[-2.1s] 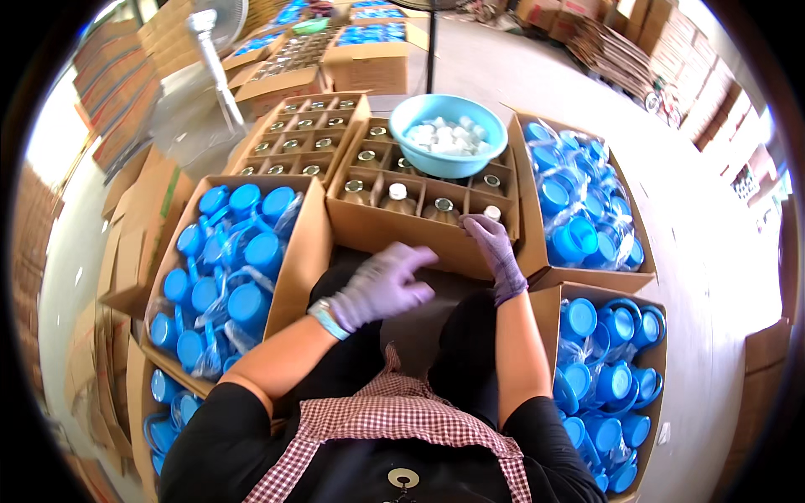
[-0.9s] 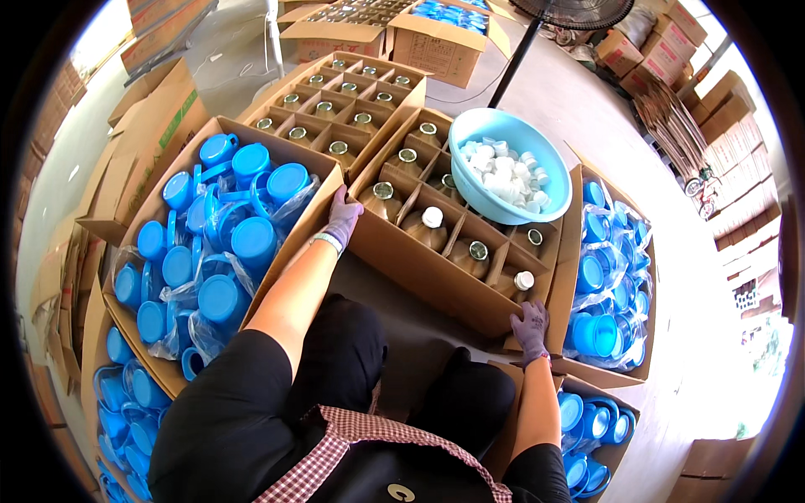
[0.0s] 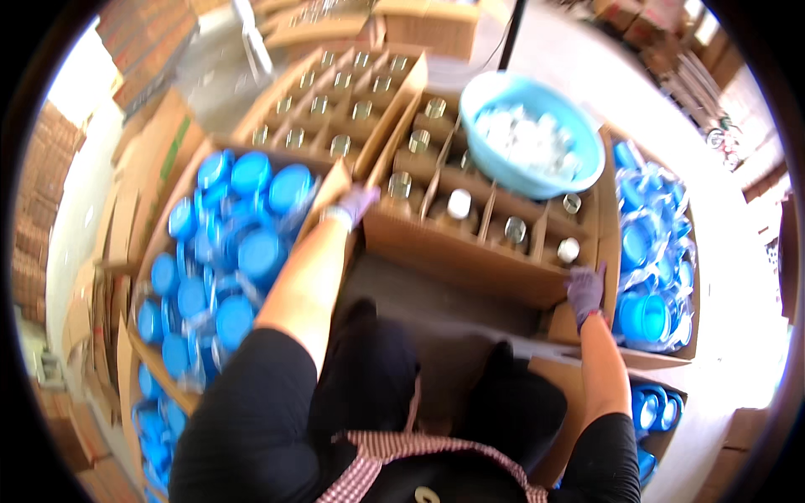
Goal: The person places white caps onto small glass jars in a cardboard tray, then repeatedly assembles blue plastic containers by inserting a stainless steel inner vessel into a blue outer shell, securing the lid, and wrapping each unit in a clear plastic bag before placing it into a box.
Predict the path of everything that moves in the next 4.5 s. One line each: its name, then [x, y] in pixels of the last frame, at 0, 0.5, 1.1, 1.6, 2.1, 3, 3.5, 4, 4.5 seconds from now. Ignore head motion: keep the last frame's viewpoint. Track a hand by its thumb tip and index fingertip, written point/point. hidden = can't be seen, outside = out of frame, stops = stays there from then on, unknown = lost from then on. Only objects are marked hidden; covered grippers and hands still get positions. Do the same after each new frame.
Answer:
divided cardboard box of flask liners: [475, 201] [494, 190] [508, 203] [504, 209] [479, 239] stops
light blue plastic basin: [531, 136] [531, 136] [531, 136] [531, 136] [531, 136] [448, 196] [364, 197] [192, 264] [187, 295]
left hand: [379, 195]/[374, 198] [380, 166]/[381, 191] [386, 251]/[386, 226] [375, 207]/[358, 189] [395, 212]/[368, 186] [488, 157]/[470, 128] [266, 191]/[271, 188] [157, 341]/[155, 315] [323, 348]/[319, 314]
right hand: [566, 283]/[572, 278] [566, 285]/[573, 278] [568, 290]/[573, 281] [561, 289]/[561, 287] [600, 267]/[591, 280] [466, 273]/[466, 269] [417, 264]/[439, 251] [504, 266]/[499, 244] [534, 261]/[547, 249]

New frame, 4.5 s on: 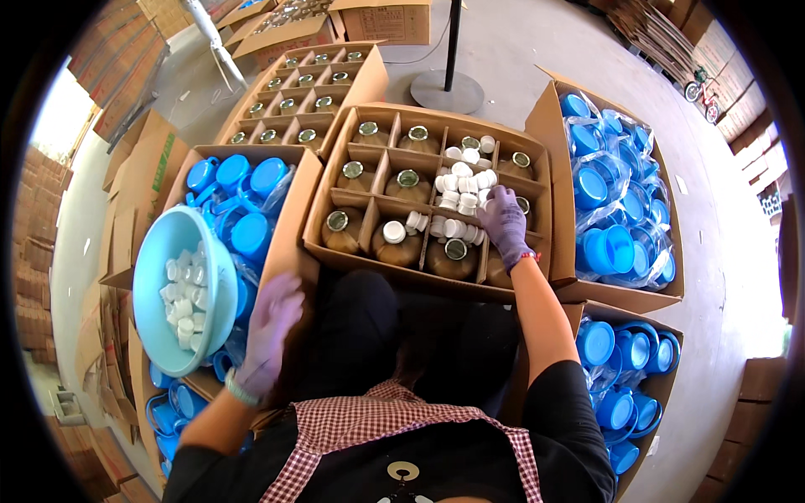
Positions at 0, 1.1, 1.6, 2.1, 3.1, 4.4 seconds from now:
white plastic cap: hidden [485, 200] [504, 177] [520, 156] stops
left hand: [294, 302]/[289, 276] [412, 240]/[410, 218] [418, 187]/[408, 170] [436, 195]/[434, 169] [446, 146]/[436, 123] [333, 215]/[335, 208]
right hand: [484, 209]/[495, 196] [482, 206]/[489, 189] [503, 154]/[521, 151] [487, 191]/[481, 175] [488, 157]/[485, 146] [466, 206]/[479, 189]

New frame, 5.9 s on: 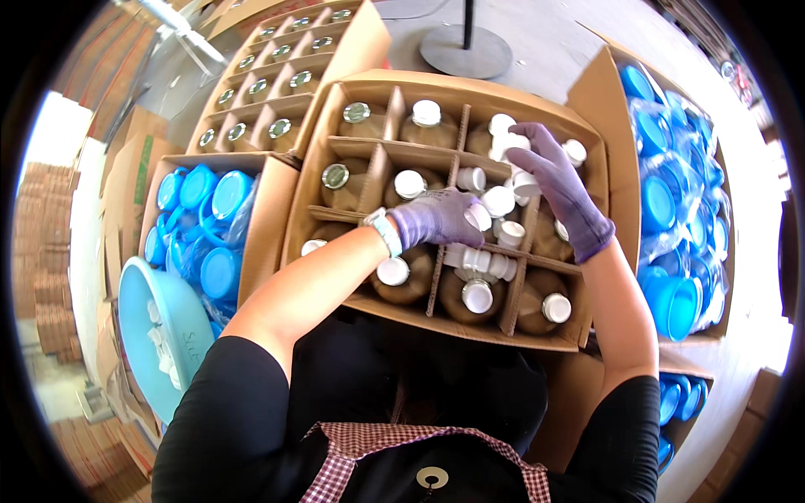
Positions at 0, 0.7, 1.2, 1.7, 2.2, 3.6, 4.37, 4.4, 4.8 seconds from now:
white plastic cap: hidden [290, 110] [277, 123] stops
white plastic cap: [478, 218] [239, 108] [237, 116] [232, 131] stops
left hand: [482, 249]/[471, 223] [253, 114]/[241, 111] [242, 123]/[239, 106] [231, 149]/[231, 139] [250, 79]/[235, 78] [368, 69]/[366, 53] [466, 227]/[465, 208] [466, 247]/[464, 230] [459, 276]/[479, 259]
right hand: [507, 155]/[510, 137] [283, 117]/[288, 105] [290, 130]/[293, 124] [300, 68]/[299, 86] [303, 86]/[315, 58] [526, 215]/[538, 188] [519, 190]/[516, 187] [517, 188]/[514, 186] [531, 179]/[541, 146]

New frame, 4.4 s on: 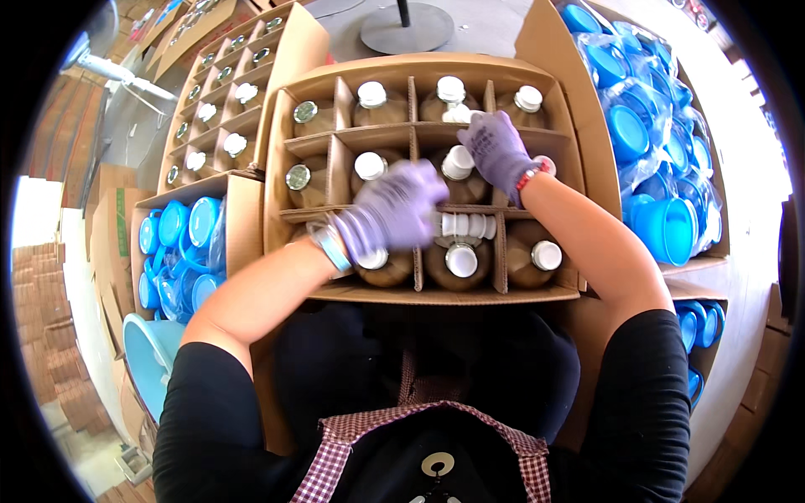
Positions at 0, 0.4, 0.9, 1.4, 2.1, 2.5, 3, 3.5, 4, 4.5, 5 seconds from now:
white plastic cap: hidden [483, 129] [387, 125] [300, 109] stops
white plastic cap: hidden hidden [302, 163] [292, 173] [296, 173] [298, 177] stops
bunch of white plastic caps: [458, 114] [458, 114] [458, 114] [458, 114] [458, 114] [458, 114] [458, 114] [446, 114] [454, 117] [487, 99] [335, 89]
left hand: [437, 216]/[431, 199] [439, 247]/[455, 225] [316, 170]/[311, 146] [297, 164]/[285, 143] [306, 174]/[300, 163] [307, 195]/[301, 182] [165, 113]/[170, 124] [429, 241]/[439, 226] [455, 253]/[464, 235] [504, 238]/[507, 209] [374, 137]/[383, 130]
right hand: [477, 147]/[474, 145] [485, 133]/[487, 98] [357, 101]/[357, 89] [308, 110]/[305, 103] [350, 65]/[337, 93] [222, 59]/[229, 67] [467, 116]/[460, 104] [434, 123]/[459, 116] [444, 123]/[466, 119] [505, 83]/[495, 98] [372, 60]/[362, 84]

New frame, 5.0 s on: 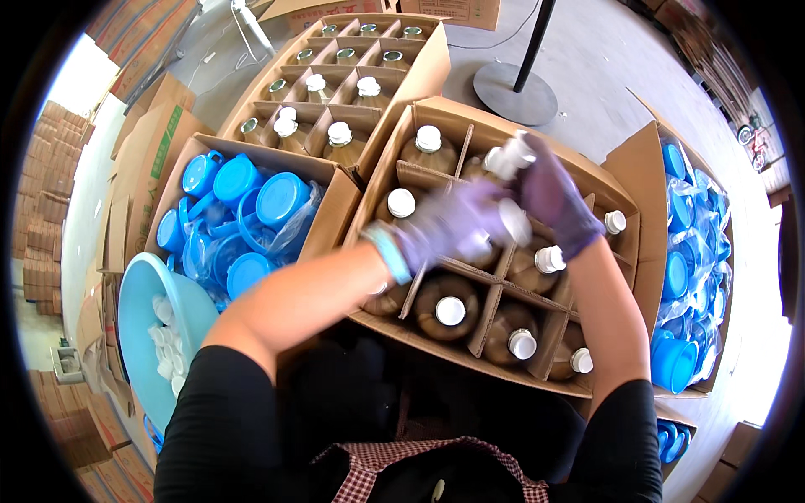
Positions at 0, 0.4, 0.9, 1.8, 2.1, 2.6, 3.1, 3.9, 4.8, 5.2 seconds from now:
light blue plastic basin: [166, 333] [166, 333] [166, 333] [166, 333] [166, 333] [166, 333] [166, 333] [166, 333] [113, 428] [157, 499]
bunch of white plastic caps: [509, 156] [375, 82] stops
left hand: [511, 214]/[515, 208] [308, 68]/[289, 57] [298, 101]/[312, 91] [289, 346]/[333, 312] [334, 402]/[385, 366] [386, 405]/[433, 385] [383, 397]/[430, 379] [268, 460]/[214, 438] [157, 430]/[146, 423] [185, 462]/[163, 454]
right hand: [526, 135]/[504, 150] [436, 31]/[430, 43] [528, 277]/[546, 238] outside outside outside outside [568, 423]/[575, 409] [550, 460]/[549, 446] [549, 441]/[549, 422]

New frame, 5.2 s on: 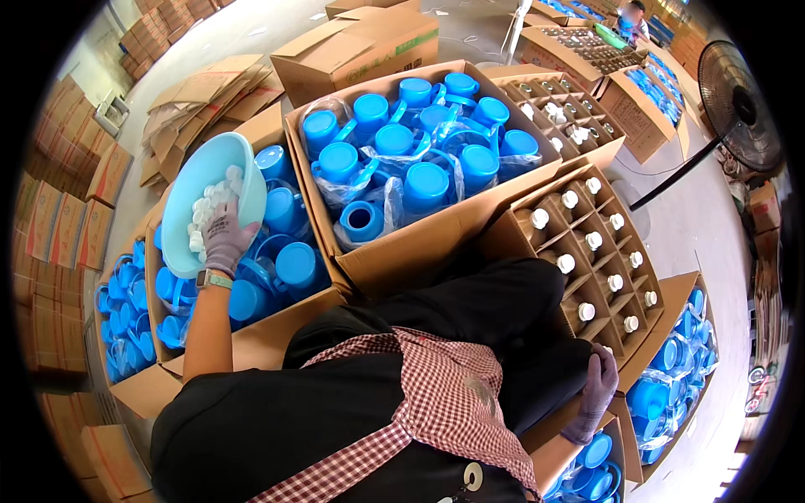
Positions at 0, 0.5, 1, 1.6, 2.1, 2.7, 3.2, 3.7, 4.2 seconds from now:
light blue plastic basin: [214, 204] [228, 181] [228, 181] [228, 181] [228, 181] hidden hidden hidden hidden
blue thermos shell with open neck: [361, 221] [358, 225] [405, 120] [565, 311] [596, 315] [616, 299] [609, 299] [569, 302] [600, 296]
clear plastic bag: [385, 214] [379, 226] [326, 137] [508, 343] [520, 381] [546, 348] stops
left hand: [249, 222]/[235, 198] [386, 189]/[388, 188] [488, 31]/[493, 11] [556, 354]/[605, 335] [572, 342]/[595, 330] [595, 284]/[611, 272] [592, 230]/[580, 250] [573, 272]/[582, 280] [602, 251]/[605, 244]
right hand: [595, 357]/[596, 348] [572, 363]/[576, 350] [545, 314]/[571, 265] [495, 364]/[504, 355] [597, 327]/[642, 306] [619, 342]/[638, 305] [632, 339]/[643, 317] [610, 328]/[598, 322] [623, 338]/[640, 310]

